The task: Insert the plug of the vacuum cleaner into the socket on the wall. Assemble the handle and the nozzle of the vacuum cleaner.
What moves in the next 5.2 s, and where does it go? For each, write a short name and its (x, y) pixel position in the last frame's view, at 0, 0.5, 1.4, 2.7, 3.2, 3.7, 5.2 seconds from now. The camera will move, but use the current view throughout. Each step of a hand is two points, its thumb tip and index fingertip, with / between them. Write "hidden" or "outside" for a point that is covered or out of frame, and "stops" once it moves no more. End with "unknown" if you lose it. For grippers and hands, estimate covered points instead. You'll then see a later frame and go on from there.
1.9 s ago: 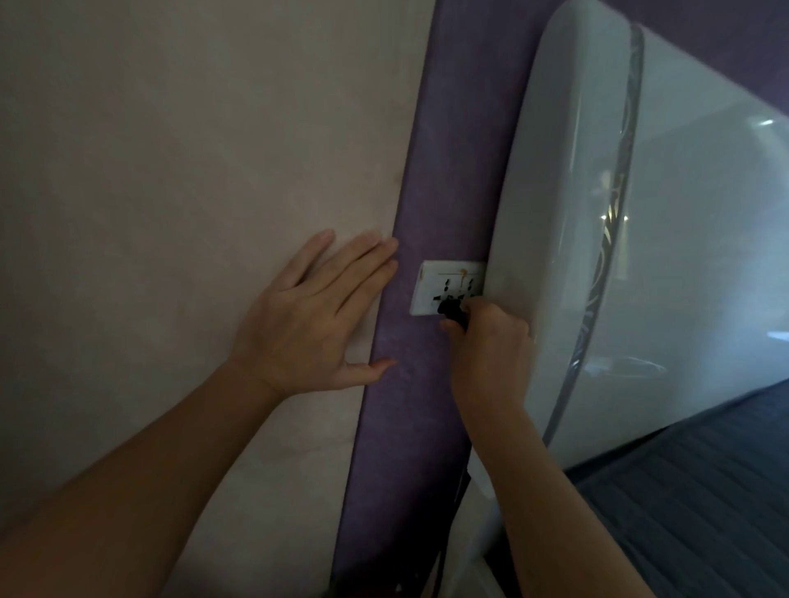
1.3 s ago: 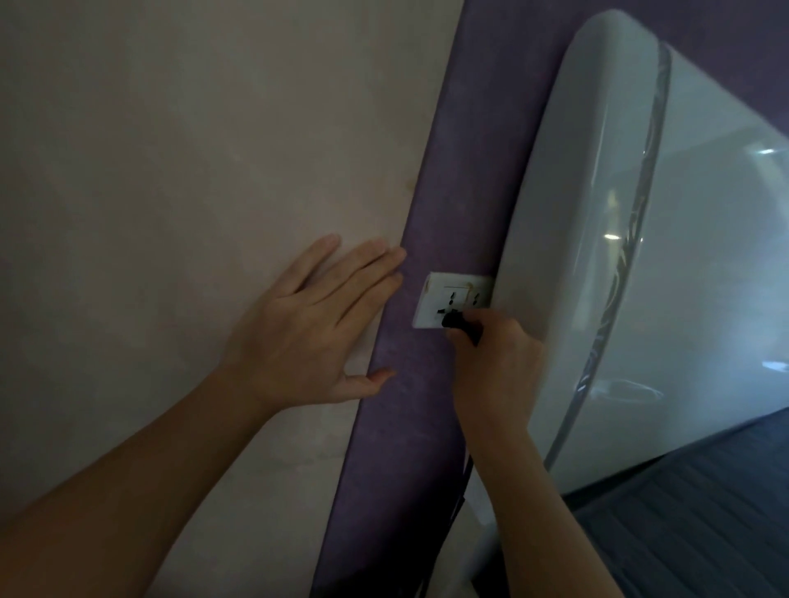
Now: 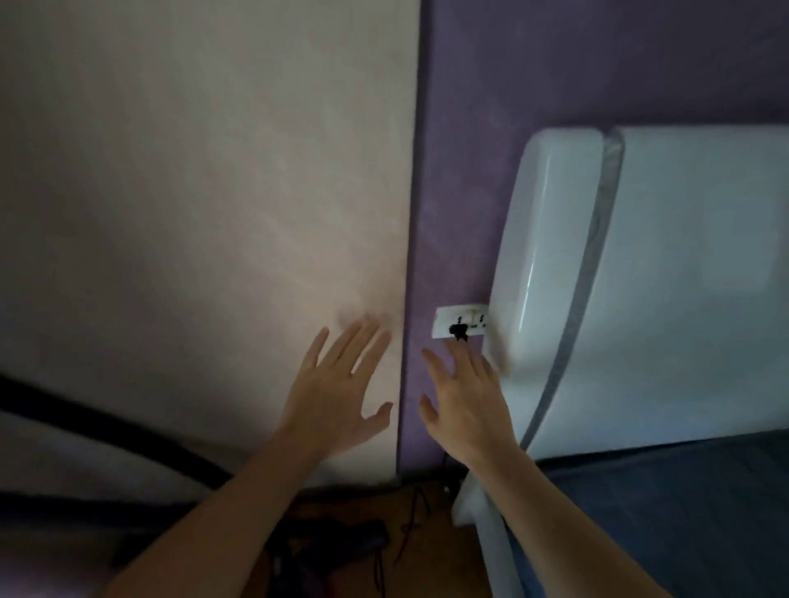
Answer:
black vacuum wand with floor nozzle: hidden (49, 522) (49, 522) (116, 450) (136, 437) (144, 420) (196, 497)
left hand: (386, 405)/(382, 333) outside/(128, 485) outside (45, 401)/(38, 398) (62, 360)/(53, 355) (83, 340)/(70, 328) (133, 392)/(139, 376)
right hand: (420, 401)/(431, 354) (276, 548)/(284, 405) (73, 527)/(104, 448) (63, 454)/(73, 433) (83, 438)/(93, 409) (91, 406)/(106, 383) (131, 459)/(169, 427)

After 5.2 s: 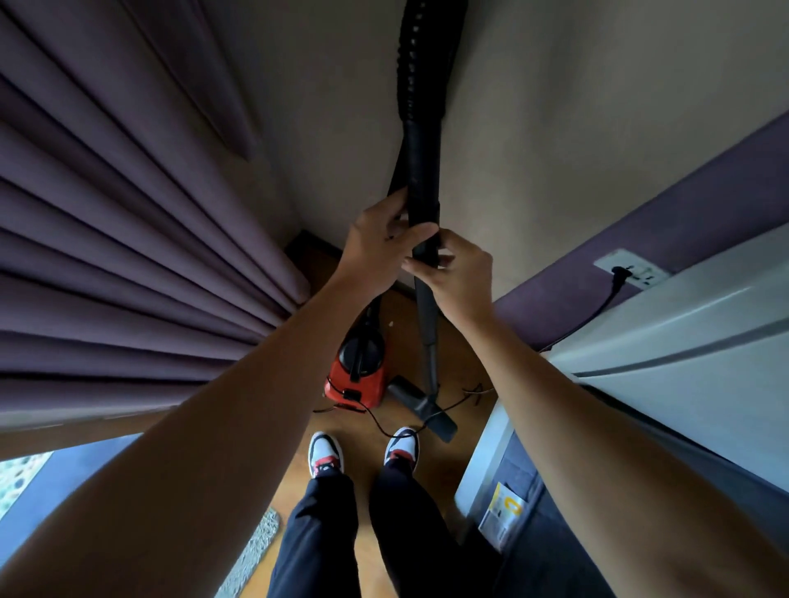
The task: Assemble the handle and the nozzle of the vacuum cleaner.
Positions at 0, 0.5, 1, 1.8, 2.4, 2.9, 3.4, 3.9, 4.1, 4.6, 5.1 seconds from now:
black vacuum wand with floor nozzle: (425, 296) (418, 345) (414, 324) (401, 282) (368, 328) (289, 393) (200, 486) (175, 563) (188, 569) outside outside
left hand: (427, 226)/(427, 211) (426, 304)/(420, 278) (425, 268)/(401, 237) (381, 194)/(366, 172) (365, 226)/(346, 205) (299, 344)/(279, 312) (161, 481)/(148, 466) (172, 547)/(197, 522) (194, 551)/(195, 555) (225, 571)/(226, 571) (259, 578)/(266, 573)
right hand: (402, 255)/(416, 242) (401, 324)/(407, 297) (399, 299)/(390, 270) (378, 299)/(381, 276) (343, 325)/(360, 315) (291, 398)/(294, 385) (195, 497)/(200, 475) (182, 548)/(183, 529) outside/(206, 590) outside/(218, 584) outside/(253, 594)

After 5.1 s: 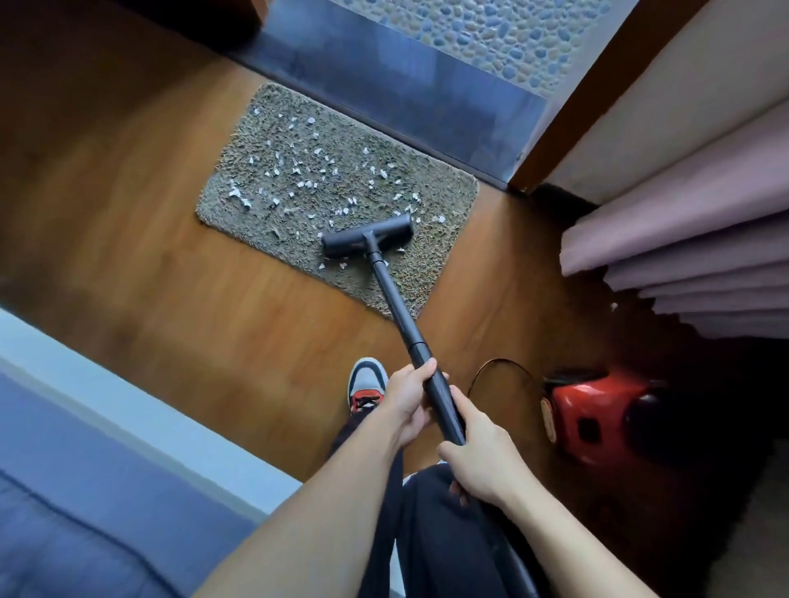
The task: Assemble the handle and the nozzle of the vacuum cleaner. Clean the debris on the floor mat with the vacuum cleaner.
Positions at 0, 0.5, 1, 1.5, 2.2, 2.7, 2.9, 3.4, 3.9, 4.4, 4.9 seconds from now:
black vacuum wand with floor nozzle: (422, 355) (422, 373) (415, 384) (420, 409) (453, 412) (455, 410) (456, 409) (403, 404) (381, 389) (410, 444) (418, 438)
left hand: (434, 365)/(438, 373) (444, 385)/(441, 385) (432, 391)/(430, 396) (438, 417)/(434, 422) (470, 421)/(467, 428) (471, 418)/(469, 427) (472, 419)/(469, 427) (423, 403)/(417, 409) (404, 385)/(399, 382) (432, 443)/(426, 430) (438, 441)/(423, 421)
right hand: (446, 446)/(440, 377) (434, 467)/(444, 417) (421, 477)/(423, 449) (453, 479)/(456, 464) (561, 470)/(588, 430) (555, 469)/(585, 425) (539, 454)/(571, 419) (411, 492)/(415, 455) (387, 481)/(391, 450) (420, 556)/(421, 513) (426, 549)/(430, 507)

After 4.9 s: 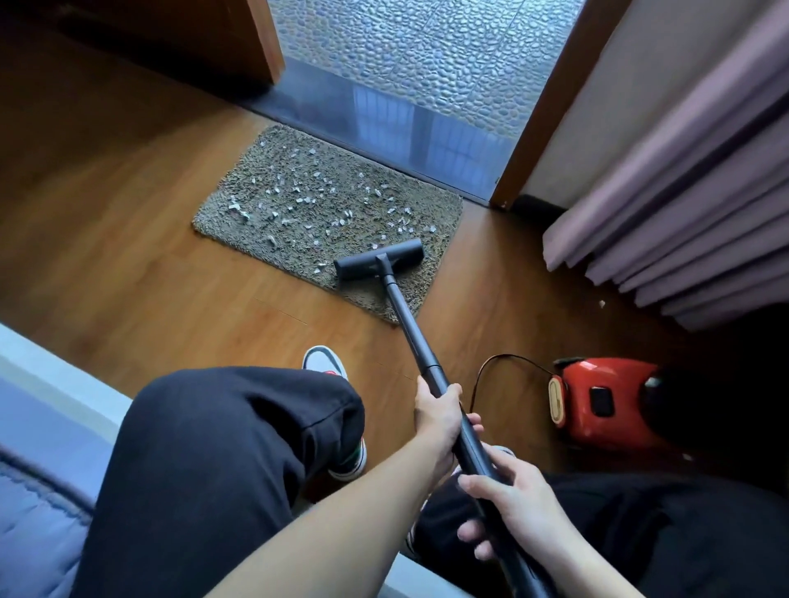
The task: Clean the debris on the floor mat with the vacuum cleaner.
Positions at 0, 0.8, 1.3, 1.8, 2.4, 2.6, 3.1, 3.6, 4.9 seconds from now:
black vacuum wand with floor nozzle: (435, 379) (406, 308) (423, 367) (409, 381) (384, 321) (384, 322) (401, 375) (374, 343) (338, 342)
left hand: (456, 390)/(436, 379) (421, 325)/(416, 321) (441, 383)/(434, 374) (430, 395)/(420, 383) (403, 332)/(397, 331) (405, 334)/(399, 333) (420, 386)/(410, 378) (396, 354)/(391, 352) (360, 353)/(354, 349)
right hand: (458, 487)/(457, 446) (411, 370)/(413, 376) (442, 451)/(443, 453) (432, 473)/(435, 475) (397, 387)/(401, 393) (400, 389)/(403, 393) (425, 460)/(429, 465) (397, 415)/(402, 421) (358, 409)/(365, 412)

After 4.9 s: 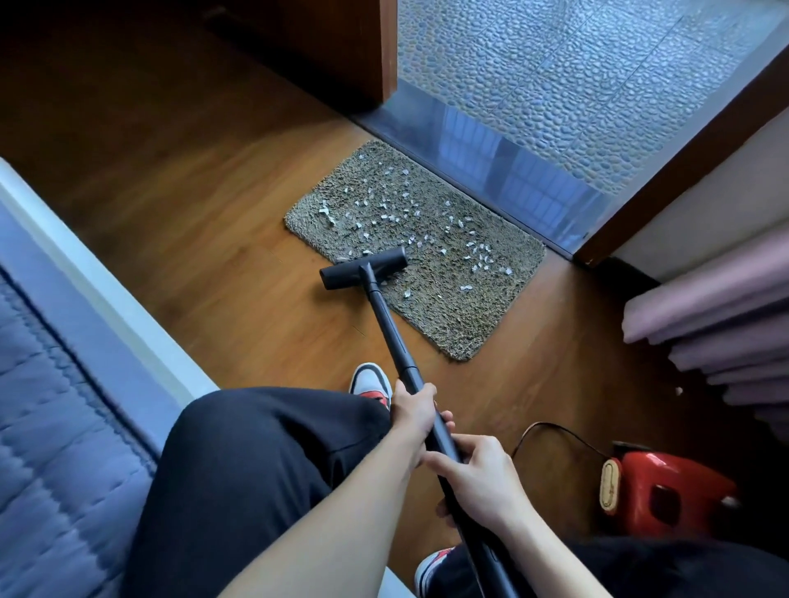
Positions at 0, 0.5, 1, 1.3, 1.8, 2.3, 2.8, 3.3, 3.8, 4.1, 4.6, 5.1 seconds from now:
black vacuum wand with floor nozzle: (413, 380) (383, 329) (383, 323) (399, 362) (399, 370) (394, 317) (413, 350) (425, 395) (389, 327) (385, 315) (426, 373) (472, 441)
left hand: (429, 393)/(422, 386) (399, 342)/(392, 339) (399, 335)/(388, 332) (416, 377)/(402, 369) (415, 383)/(402, 376) (411, 328)/(401, 328) (430, 365)/(421, 361) (440, 407)/(428, 400) (406, 339)/(398, 339) (401, 327)/(392, 327) (443, 388)/(438, 386) (491, 455)/(480, 446)
right hand: (426, 456)/(431, 460) (393, 391)/(399, 401) (392, 378)/(396, 389) (412, 433)/(416, 438) (412, 442)/(416, 450) (399, 371)/(405, 383) (422, 421)/(427, 421) (443, 484)/(448, 486) (399, 391)/(408, 400) (393, 374)/(401, 380) (439, 453)/(447, 460) (486, 554)/(499, 559)

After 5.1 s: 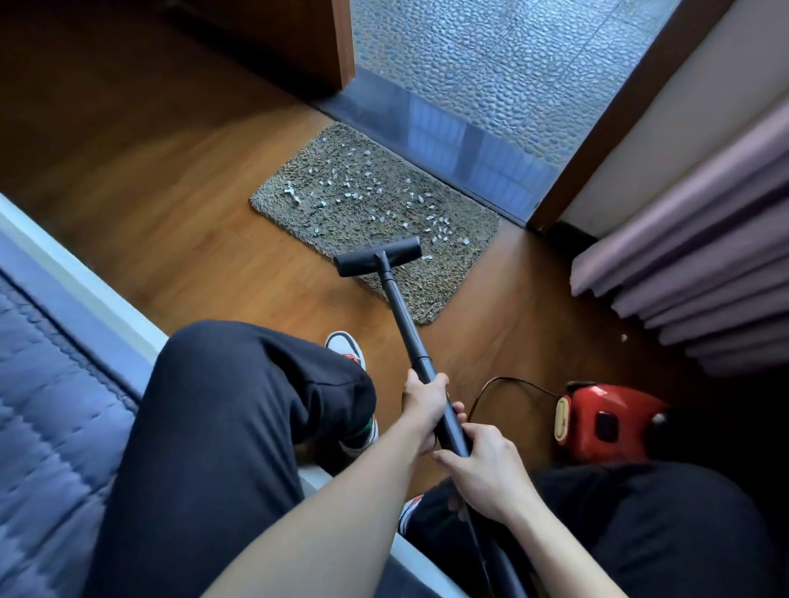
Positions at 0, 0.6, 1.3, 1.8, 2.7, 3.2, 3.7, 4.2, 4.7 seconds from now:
black vacuum wand with floor nozzle: (424, 369) (403, 332) (445, 359) (471, 379) (466, 271) (466, 323) (466, 351) (456, 282) (449, 272)
left hand: (443, 383)/(434, 379) (419, 346)/(412, 346) (457, 374)/(448, 372) (483, 394)/(474, 390) (475, 287)/(468, 287) (478, 344)/(473, 339) (481, 363)/(478, 360) (469, 302)/(463, 297) (463, 292)/(458, 287)
right hand: (434, 453)/(446, 458) (409, 395)/(417, 403) (448, 426)/(452, 438) (475, 450)/(479, 463) (461, 314)/(463, 324) (468, 380)/(468, 387) (467, 419)/(473, 415) (452, 327)/(451, 333) (444, 316)/(444, 324)

